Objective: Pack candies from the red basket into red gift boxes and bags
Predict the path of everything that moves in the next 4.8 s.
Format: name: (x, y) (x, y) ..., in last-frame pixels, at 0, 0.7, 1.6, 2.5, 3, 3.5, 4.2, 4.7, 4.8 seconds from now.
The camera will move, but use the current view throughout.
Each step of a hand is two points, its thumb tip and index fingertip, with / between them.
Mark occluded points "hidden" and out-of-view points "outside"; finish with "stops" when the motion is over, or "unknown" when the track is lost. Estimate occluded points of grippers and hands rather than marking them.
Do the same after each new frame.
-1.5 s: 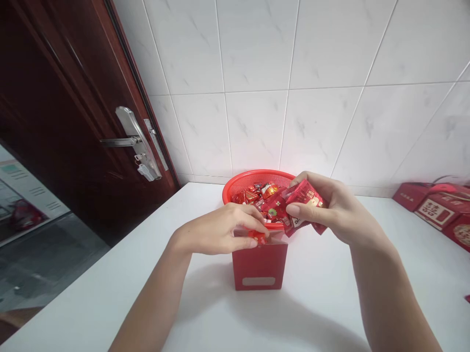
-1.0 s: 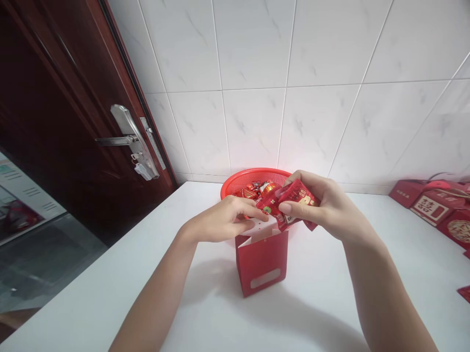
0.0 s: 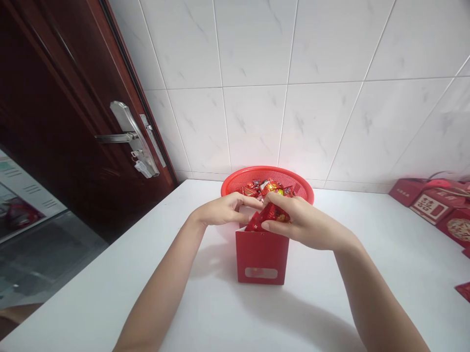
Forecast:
red gift bag with window: (261, 254) (262, 253) (265, 255) (267, 256) (268, 257) (267, 260) (265, 243) (264, 222) (265, 217)
handful of red candy packets: (266, 216) (274, 200) (266, 217) (278, 215) (269, 221) hidden hidden hidden hidden
left hand: (258, 225)/(274, 220) (256, 223)/(263, 225) (257, 226)/(269, 224) (257, 229)/(276, 223) (257, 230)/(264, 232) (258, 231)/(267, 233) (245, 203)/(261, 195) (242, 174)/(247, 167) (245, 176)/(249, 167)
right hand: (263, 222)/(274, 222) (262, 201)/(260, 204) (271, 215)/(259, 226) (272, 200)/(256, 202) (264, 219)/(249, 224) (262, 231)/(249, 238) (274, 206)/(268, 186) (275, 192)/(274, 197) (278, 188)/(277, 193)

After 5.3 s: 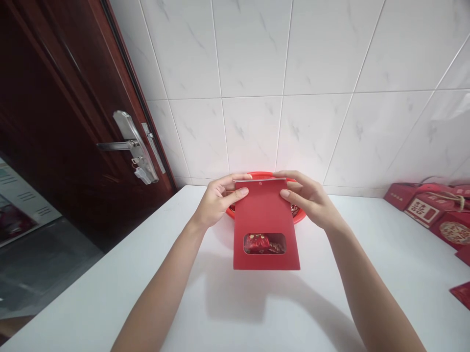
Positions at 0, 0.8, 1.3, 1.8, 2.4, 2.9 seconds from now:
left hand: (252, 189)/(253, 180) (254, 191)/(256, 175) (255, 194)/(256, 174) (255, 199)/(263, 183) (253, 189)/(257, 193) (258, 186)/(253, 194)
right hand: (280, 190)/(272, 178) (282, 186)/(277, 180) (275, 190)/(272, 194) (283, 184)/(280, 189) (279, 185)/(277, 190) (273, 187)/(272, 192)

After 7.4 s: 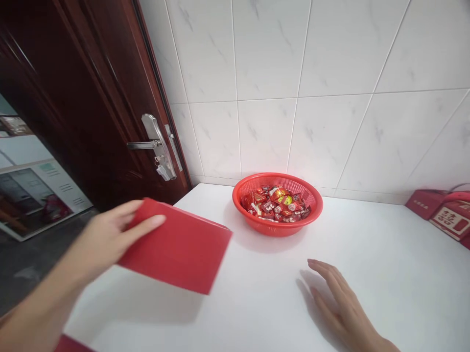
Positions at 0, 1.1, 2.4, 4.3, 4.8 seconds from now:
red gift bag with window: hidden (281, 257) (283, 256) (269, 250) (269, 250)
right hand: (314, 288)/(307, 267) (307, 262)/(293, 256) (296, 234)/(284, 224) (291, 207)/(295, 184) (295, 204)/(296, 183)

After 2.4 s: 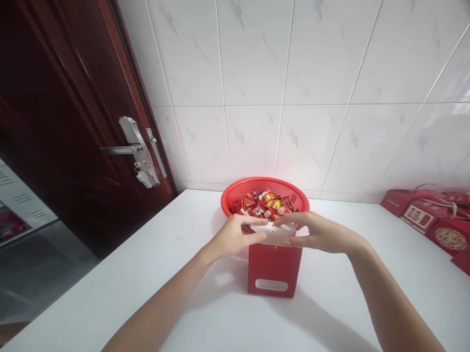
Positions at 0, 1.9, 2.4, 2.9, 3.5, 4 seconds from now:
red gift bag with window: (274, 262) (259, 257) stops
left hand: (266, 236)/(270, 223) (274, 219)/(277, 207) unknown
right hand: (285, 240)/(274, 230) (281, 211)/(283, 189) (284, 208)/(285, 188) (295, 200)/(299, 185) (292, 197)/(294, 188) (283, 196)/(288, 191)

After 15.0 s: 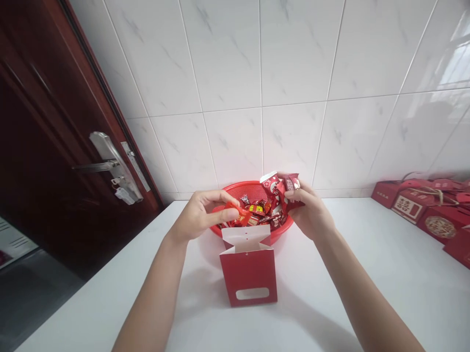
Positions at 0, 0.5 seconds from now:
handful of red and white candy packets: (281, 187) (264, 200)
orange-red wrapped candy: (236, 211) (223, 216)
left hand: (243, 212)/(242, 211) (249, 214)/(257, 206)
right hand: (285, 192)/(277, 177) (267, 206)/(262, 194)

